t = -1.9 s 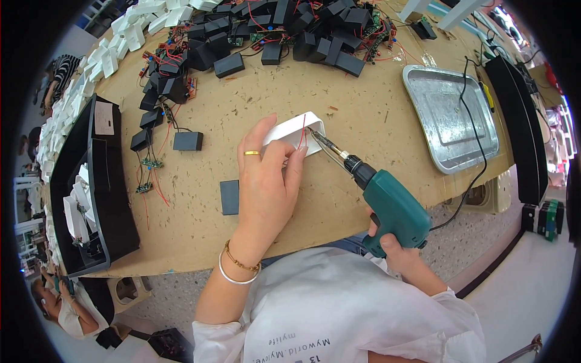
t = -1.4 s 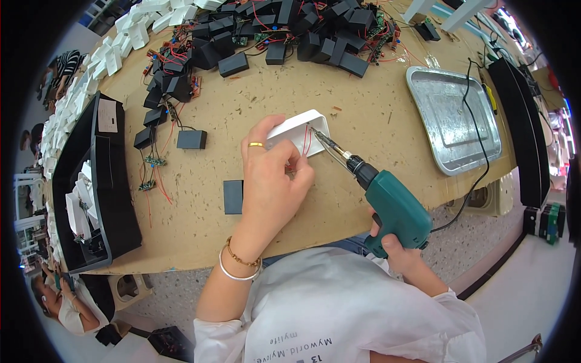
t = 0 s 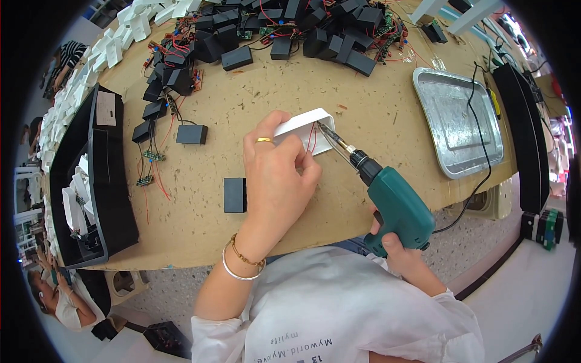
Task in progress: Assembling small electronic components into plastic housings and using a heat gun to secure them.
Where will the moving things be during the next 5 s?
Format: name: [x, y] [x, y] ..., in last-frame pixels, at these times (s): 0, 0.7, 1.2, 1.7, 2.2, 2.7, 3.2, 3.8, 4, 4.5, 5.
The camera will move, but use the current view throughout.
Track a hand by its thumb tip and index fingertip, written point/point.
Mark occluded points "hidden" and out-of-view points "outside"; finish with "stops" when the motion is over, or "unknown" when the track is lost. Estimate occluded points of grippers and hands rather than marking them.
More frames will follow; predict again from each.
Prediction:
green soldering gun: [397, 201] [395, 198] [398, 201] [397, 203] [396, 200] [396, 201] [414, 218] [417, 212] [405, 216] [395, 205] [395, 203]
right hand: [384, 239]/[375, 204] [379, 234]/[373, 208] [384, 240]/[375, 206] [377, 239]/[376, 219] [373, 234]/[376, 224] [372, 236]/[376, 226] [406, 256]/[382, 209] [412, 253]/[384, 208] [390, 255]/[381, 213] [374, 242]/[379, 214] [373, 238]/[377, 224]

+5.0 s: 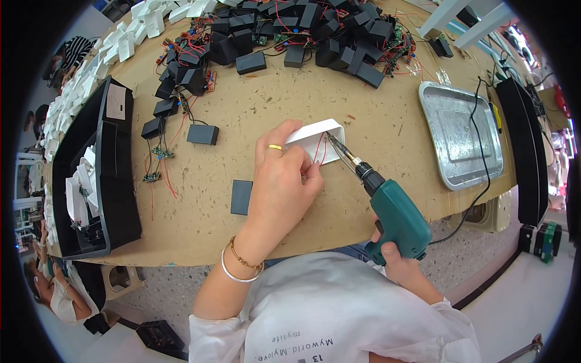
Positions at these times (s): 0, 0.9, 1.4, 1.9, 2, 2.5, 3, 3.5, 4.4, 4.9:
green soldering gun: [397, 211] [405, 216] [438, 219] [439, 214] [438, 213] [438, 209] [437, 174] [436, 187] [447, 171] [446, 166]
white plastic housing: [316, 142] [316, 142] [317, 142] [316, 143] [315, 143] [178, 111] hidden hidden hidden hidden
black capacitor with wired circuit board: [241, 197] [241, 198] [241, 198] [241, 196] [241, 197] [219, 195] hidden hidden hidden hidden
white plastic housing: hidden hidden hidden hidden hidden hidden hidden [206, 10] [273, 123] [273, 123]
left hand: [311, 168]/[300, 172] [309, 167]/[299, 172] [311, 170]/[302, 173] [316, 172]/[305, 170] [317, 175]/[306, 160] [175, 151]/[142, 110] [91, 98]/[77, 98] [203, 19]/[213, 8] [235, 120]/[206, 99] [250, 191]/[207, 185]
right hand: [375, 245]/[379, 232] [390, 255]/[378, 222] [438, 258]/[403, 215] [442, 252]/[405, 211] [442, 252]/[404, 210] [441, 243]/[407, 204] [453, 202]/[413, 183] [441, 217]/[405, 186] [453, 198]/[418, 169] [453, 193]/[419, 165]

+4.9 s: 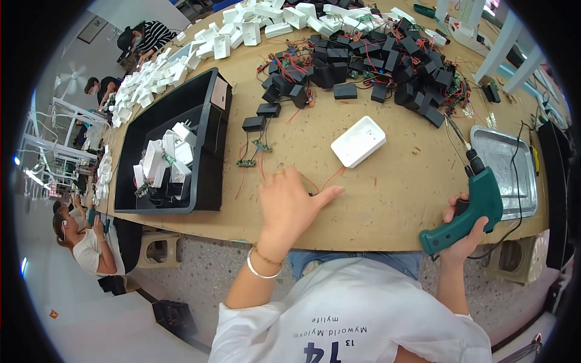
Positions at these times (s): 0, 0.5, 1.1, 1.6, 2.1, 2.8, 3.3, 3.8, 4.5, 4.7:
green soldering gun: [484, 196] [483, 196] [483, 197] [480, 217] [478, 239] [454, 255] [453, 252] stops
white plastic housing: [358, 142] [358, 142] [358, 142] [393, 170] [402, 182] [407, 178] stops
black capacitor with wired circuit board: hidden [267, 209] [295, 194] [318, 182] [334, 185] stops
left hand: [330, 194]/[296, 182] [323, 181]/[320, 177] [334, 149]/[330, 150] [374, 185]/[373, 182] [391, 194]/[390, 192] [396, 193]/[396, 192] stops
right hand: [487, 218]/[463, 194] [488, 219]/[462, 194] [488, 221]/[462, 196] [484, 246]/[455, 217] [475, 270]/[451, 240] [436, 277]/[440, 249] [433, 274]/[438, 249] [429, 270]/[437, 251] [430, 268]/[434, 258] [428, 269]/[433, 258]

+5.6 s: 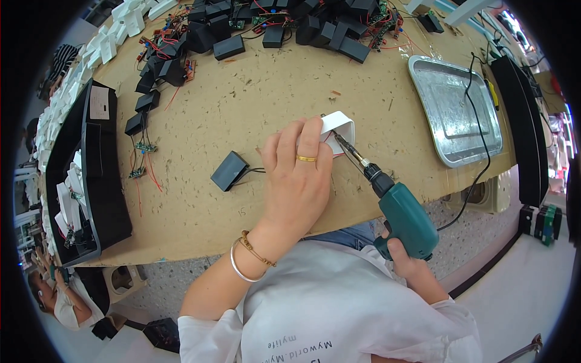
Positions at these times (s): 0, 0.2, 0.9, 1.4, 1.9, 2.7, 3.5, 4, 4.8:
white plastic housing: [331, 134] [332, 134] [332, 135] [329, 135] [318, 132] [323, 132] stops
left hand: [320, 160]/[317, 151] [320, 161]/[317, 151] [319, 160]/[317, 151] [318, 157]/[315, 148] [331, 167]/[335, 157] [318, 152]/[323, 142] [317, 150]/[312, 145] stops
right hand: [383, 242]/[386, 230] [382, 241]/[385, 234] [387, 243]/[393, 212] [386, 242]/[393, 210] [384, 241]/[392, 209] [386, 242]/[389, 212] stops

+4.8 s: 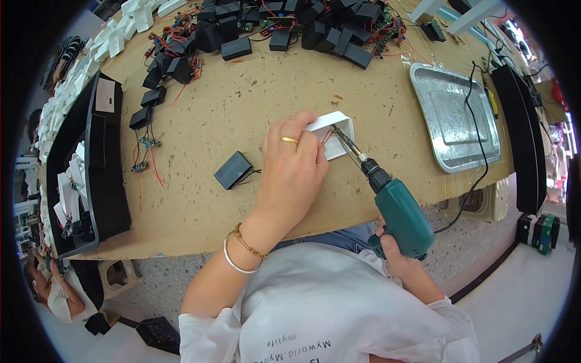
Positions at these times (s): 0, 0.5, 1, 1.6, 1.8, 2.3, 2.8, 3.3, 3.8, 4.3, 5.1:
green soldering gun: [401, 211] [403, 211] [410, 217] [434, 204] [433, 183] [424, 146] [427, 158] [428, 144] [432, 140] stops
white plastic housing: [328, 135] [328, 136] [327, 136] [307, 134] [94, 121] hidden hidden hidden hidden hidden hidden
black capacitor with wired circuit board: [233, 170] [233, 171] [233, 171] [215, 171] [158, 193] hidden hidden hidden hidden hidden hidden
white plastic housing: hidden hidden hidden hidden [113, 41] [113, 41] [143, 24] [246, 29] [269, 116] stops
black capacitor with wired circuit board: [141, 118] [141, 118] [141, 118] [141, 118] [141, 118] [141, 118] [141, 118] [141, 118] [141, 118] [141, 124] [186, 231]
left hand: [318, 150]/[312, 146] [317, 151]/[313, 147] [316, 152]/[312, 148] [299, 165]/[288, 121] [108, 149]/[76, 135] [78, 89]/[64, 93] [157, 20]/[130, 21] [238, 15]/[224, 21] [195, 143]/[177, 122] [140, 181]/[140, 171] [163, 152]/[178, 149]
right hand: [376, 237]/[382, 216] [379, 236]/[384, 217] [390, 243]/[385, 228] [427, 237]/[406, 204] [431, 214]/[406, 187] [438, 172]/[401, 162] [435, 185]/[396, 169] [439, 170]/[401, 155] [441, 167]/[404, 150] [438, 164]/[401, 147] [438, 162]/[399, 147]

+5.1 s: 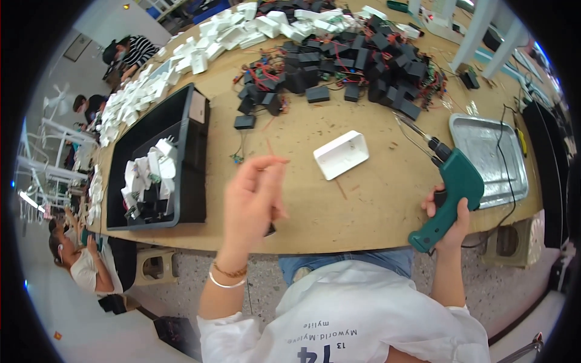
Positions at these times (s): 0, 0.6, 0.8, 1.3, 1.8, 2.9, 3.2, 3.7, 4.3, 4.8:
green soldering gun: [460, 179] [464, 181] [464, 188] [438, 247] [453, 240] [455, 236] [443, 247] [453, 251] [445, 237] [440, 230]
white plastic housing: [341, 154] [341, 154] [353, 156] [362, 171] [357, 172] [354, 172] [354, 168] [371, 172] [375, 167] [377, 167]
black capacitor with wired circuit board: [270, 229] [286, 207] [284, 209] [287, 213] [286, 212] [298, 206] [292, 209] [293, 208] [297, 210] [298, 211]
left hand: [272, 165]/[281, 165] [341, 156]/[337, 155] [347, 168]/[342, 164] [354, 194]/[352, 188] [356, 196]/[356, 187] [359, 194]/[356, 188] [349, 185]/[343, 183] [359, 196]/[357, 199] [366, 189]/[368, 184] [370, 185]/[367, 181]
right hand: [467, 197]/[438, 186] [471, 203]/[440, 190] [470, 217]/[439, 200] [432, 273]/[418, 244] [446, 268]/[427, 236] [452, 262]/[428, 237] [433, 274]/[419, 244] [439, 279]/[423, 245] [432, 262]/[432, 231] [425, 256]/[429, 225]

